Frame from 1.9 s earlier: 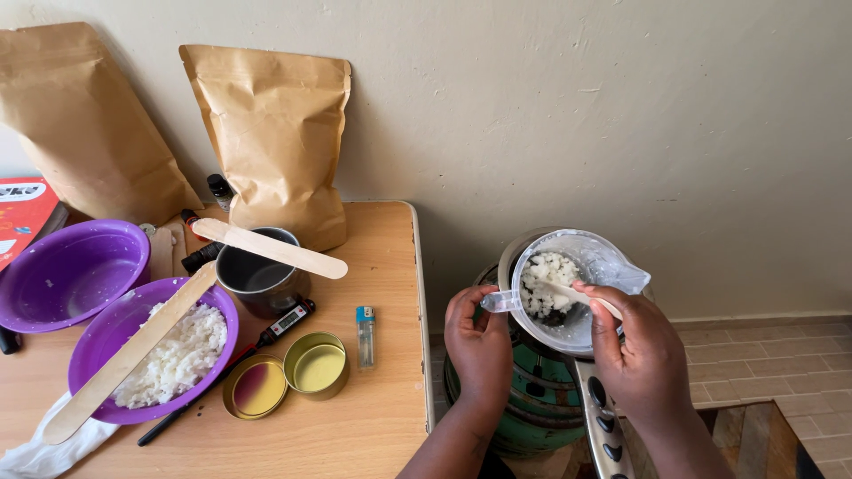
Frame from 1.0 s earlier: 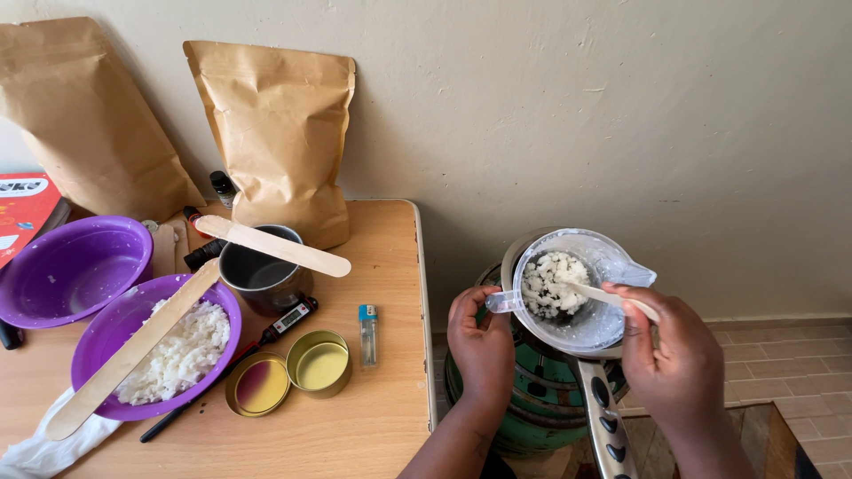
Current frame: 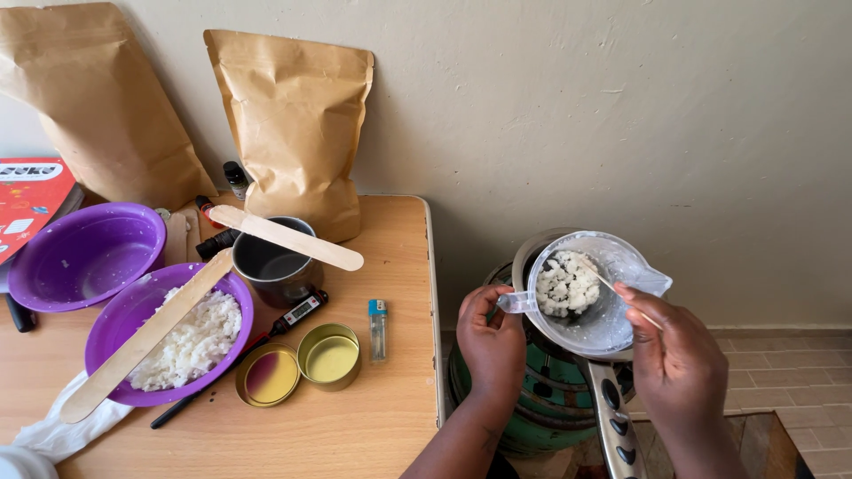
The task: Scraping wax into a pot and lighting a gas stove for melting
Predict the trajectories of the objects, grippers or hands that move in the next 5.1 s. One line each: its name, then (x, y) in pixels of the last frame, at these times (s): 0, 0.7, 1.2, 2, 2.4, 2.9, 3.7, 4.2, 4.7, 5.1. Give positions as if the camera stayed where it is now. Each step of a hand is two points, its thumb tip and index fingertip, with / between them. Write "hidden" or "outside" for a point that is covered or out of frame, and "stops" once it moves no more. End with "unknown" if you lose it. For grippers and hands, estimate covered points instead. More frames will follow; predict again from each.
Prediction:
wooden stirring stick: (623, 295) (622, 302) (609, 297) (615, 306) (616, 317) (630, 318) (603, 304) (638, 296) (617, 312) (621, 290)
right hand: (635, 314)/(628, 296) (657, 321)/(657, 311) (638, 311)/(629, 296) (650, 327)/(624, 311) (654, 324)/(637, 315) (660, 324)/(639, 316) (653, 336)/(613, 307) (672, 306)/(661, 298) (643, 323)/(616, 307) (646, 304)/(636, 288)

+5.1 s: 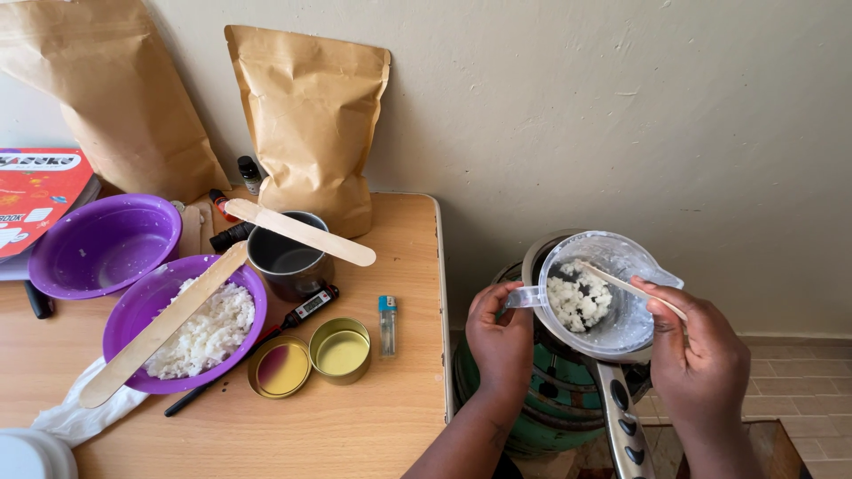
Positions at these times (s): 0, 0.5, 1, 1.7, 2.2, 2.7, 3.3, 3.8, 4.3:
wooden stirring stick: (634, 290) (641, 288) (639, 298) (638, 290) (613, 294) (635, 301) (611, 305) (643, 286) (631, 299)
left hand: (525, 298)/(524, 286) (553, 303)/(539, 281) (546, 305)/(533, 281) (542, 307)/(542, 288) (521, 314)/(529, 291) (521, 314)/(530, 293) (524, 314)/(540, 287) (528, 305)/(526, 282) (531, 299)/(524, 297)
right hand: (659, 304)/(649, 288) (678, 292)/(668, 282) (676, 290)/(666, 280) (672, 292)/(670, 282) (658, 299)/(640, 285) (672, 297)/(671, 281) (660, 323)/(624, 302) (684, 295)/(675, 282) (666, 314)/(656, 298)

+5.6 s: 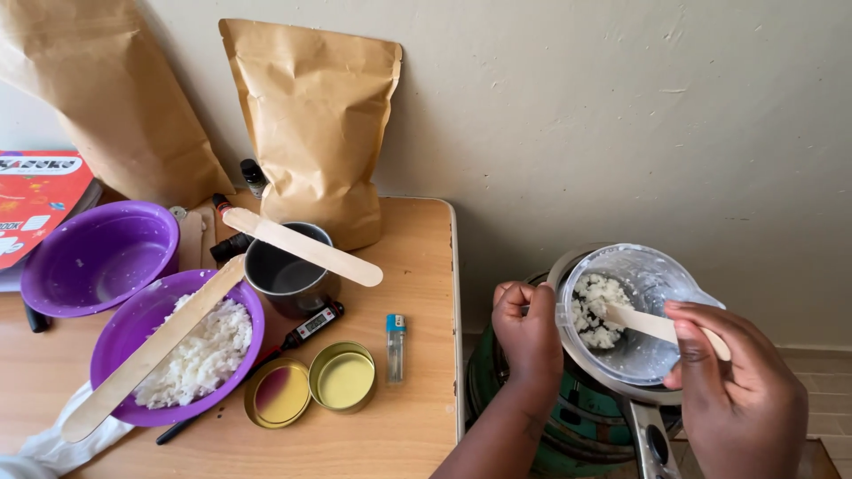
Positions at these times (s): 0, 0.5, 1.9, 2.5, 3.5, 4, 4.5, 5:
wooden stirring stick: (663, 329) (658, 317) (685, 343) (663, 329) (674, 346) (704, 351) (670, 317) (675, 349)
right hand: (684, 329)/(675, 313) (673, 332)/(674, 329) (703, 342)/(693, 340) (699, 339)/(678, 327) (716, 353)/(693, 345) (743, 350)/(726, 349) (680, 332)/(679, 315) (695, 357)/(680, 344)

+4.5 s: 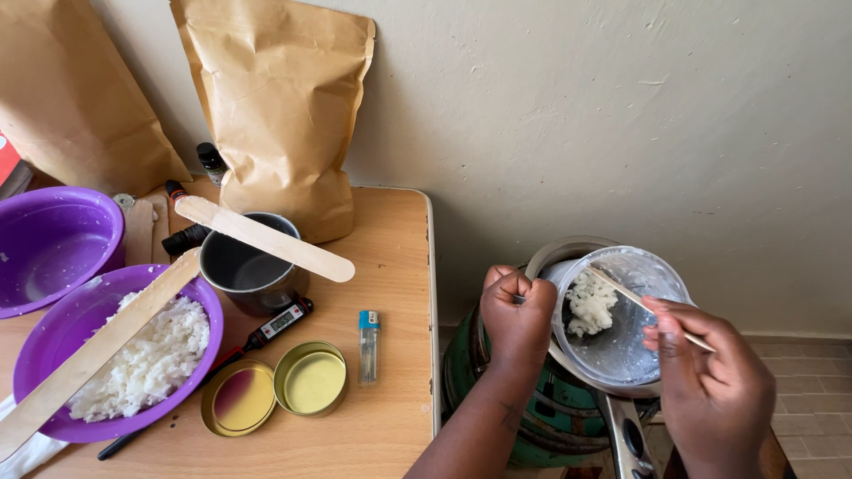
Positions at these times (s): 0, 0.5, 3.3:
wooden stirring stick: (650, 309) (654, 341) outside
left hand: (539, 291)/(525, 310) (535, 288)/(523, 308) (525, 261)/(519, 300)
right hand: (663, 325)/(662, 307) (677, 349)/(662, 336) (675, 470)/(597, 459)

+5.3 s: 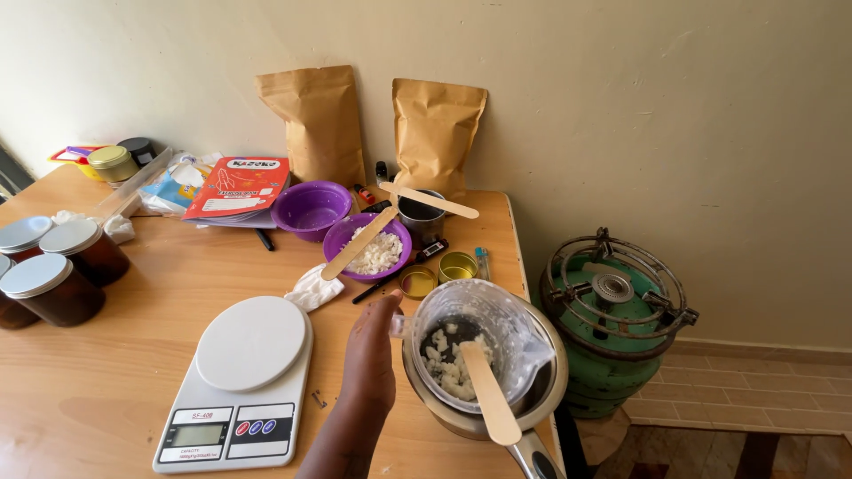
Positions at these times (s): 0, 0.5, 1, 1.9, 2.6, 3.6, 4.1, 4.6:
clear plastic measuring jug: (477, 346) (445, 363) (448, 358) (452, 363) (452, 362) (454, 365) stops
wooden stirring stick: (489, 392) (489, 392) (489, 392) (490, 408) (476, 390) (463, 356) (484, 394) (497, 401)
left hand: (395, 295)/(400, 312) (393, 300)/(376, 328) (383, 313)/(365, 346) (395, 320)/(376, 352) (389, 325)/(370, 350) (394, 328)/(375, 355) stops

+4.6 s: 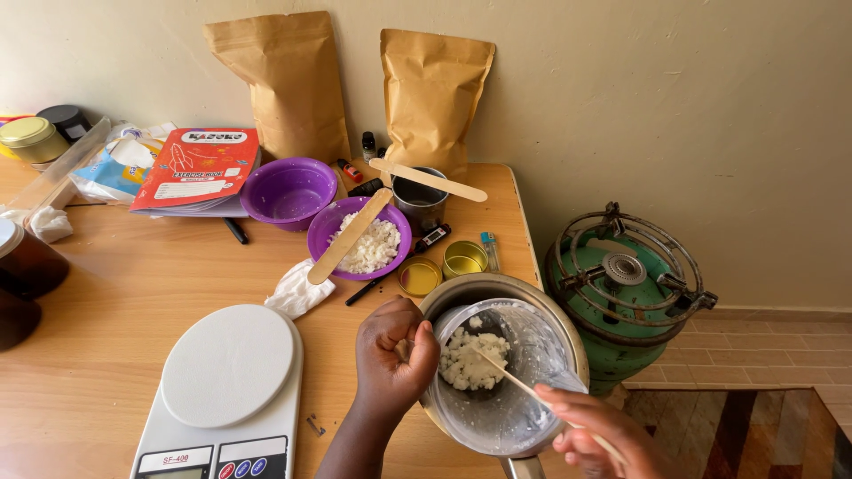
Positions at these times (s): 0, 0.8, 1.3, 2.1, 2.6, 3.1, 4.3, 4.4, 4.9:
clear plastic measuring jug: (503, 374) (504, 367) (504, 367) (504, 369) (504, 370) (504, 372) (497, 354) (498, 353) (484, 331)
wooden stirring stick: (543, 402) (514, 403) (521, 377) (541, 388) (553, 396) (535, 382) (524, 389) (528, 385) (576, 373)
left hand: (428, 323)/(409, 354) (429, 325)/(407, 354) (429, 326)/(407, 355) (427, 326)/(406, 356) (428, 325)/(406, 355) (428, 327)/(410, 355) (420, 314)/(403, 347) (419, 316)/(401, 349) (410, 293)/(417, 319)
right hand: outside/(555, 411) (518, 471)/(518, 427) (527, 460)/(530, 421) (559, 404)/(544, 378) (572, 416)/(556, 389) (570, 401)/(552, 370) (553, 390)/(546, 386) (549, 388)/(543, 376) (627, 381)/(600, 365)

